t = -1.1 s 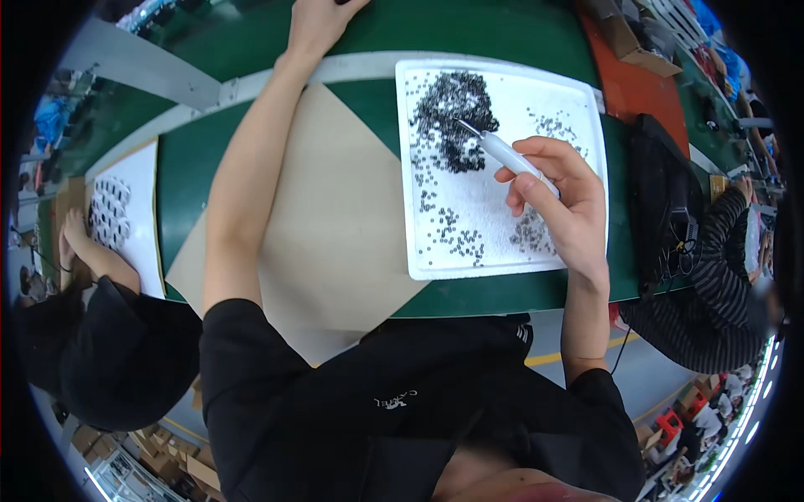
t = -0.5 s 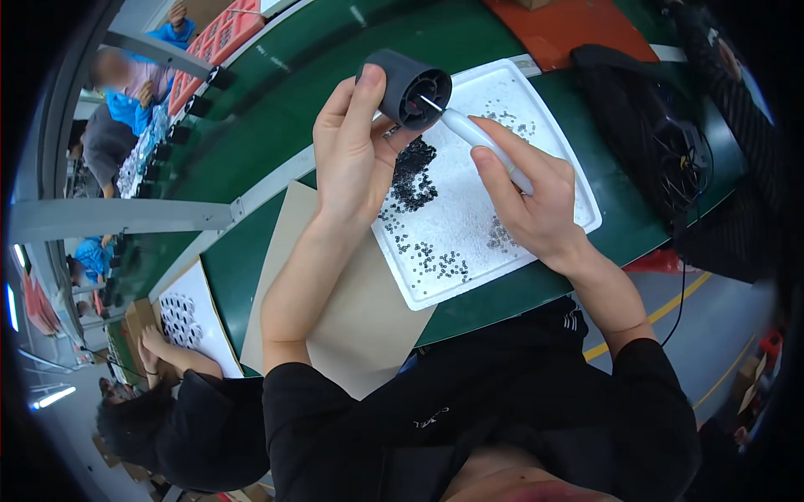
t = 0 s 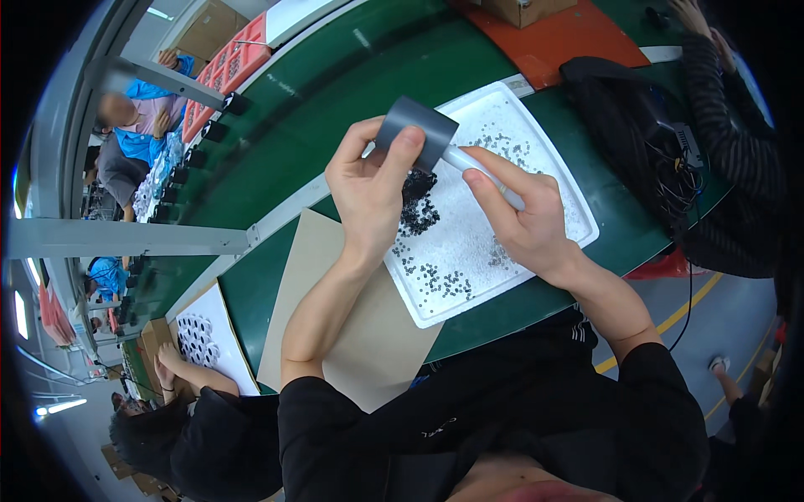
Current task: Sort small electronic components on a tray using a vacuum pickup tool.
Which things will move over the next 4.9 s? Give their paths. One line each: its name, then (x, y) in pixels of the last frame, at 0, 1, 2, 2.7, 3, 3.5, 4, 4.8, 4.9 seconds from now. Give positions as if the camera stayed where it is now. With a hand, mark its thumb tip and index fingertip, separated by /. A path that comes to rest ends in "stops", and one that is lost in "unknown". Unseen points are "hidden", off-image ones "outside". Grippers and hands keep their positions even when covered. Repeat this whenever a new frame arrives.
white vacuum pickup pen: (477, 172) (487, 130) (568, 98) (570, 106) (556, 105) (533, 130) (514, 129) (504, 134) (512, 131)
black cylindrical plastic housing: (417, 133) (450, 157) (583, 0) (583, 0) hidden hidden hidden hidden hidden
black cylindrical plastic housing: hidden (226, 106) (226, 106) (258, 87) (255, 92) (271, 137) (279, 148) (296, 143) (296, 141)
left hand: (407, 131)/(406, 127) (442, 144)/(434, 122) (323, 128)/(309, 119) (272, 93)/(249, 85) (263, 87)/(257, 87) (279, 126)/(269, 121) (293, 136)/(272, 129) (309, 136)/(289, 122) (308, 137)/(287, 121)
right hand: (471, 183)/(463, 153) (485, 140)/(472, 151) (574, 88)/(573, 119) (572, 101)/(574, 133) (558, 114)/(534, 131) (508, 134)/(502, 118) (492, 138)/(496, 139) (485, 147)/(492, 146) (489, 141)/(493, 142)

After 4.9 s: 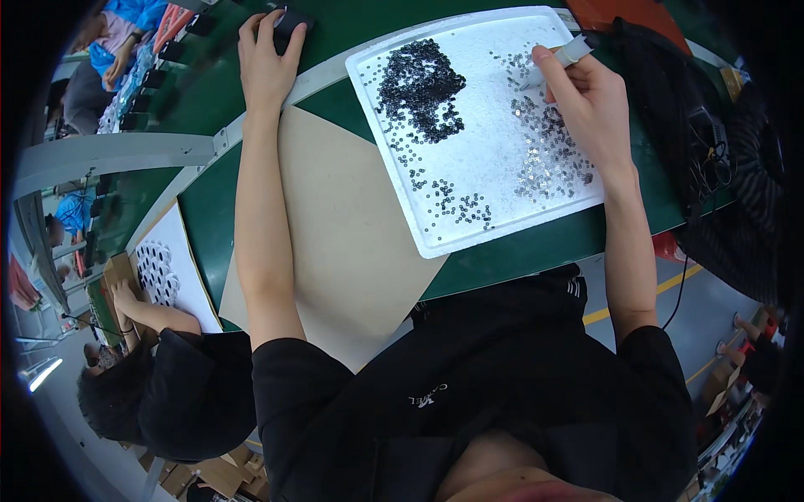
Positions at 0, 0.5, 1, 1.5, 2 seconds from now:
white vacuum pickup pen: (564, 56) (554, 74) (519, 94) (518, 97) (538, 91)
black cylindrical plastic housing: (289, 28) (281, 47) hidden hidden hidden
right hand: (538, 58)/(536, 63) (542, 71)/(526, 64) (503, 103)/(494, 92) (499, 108)/(493, 95) (525, 94)/(513, 85)

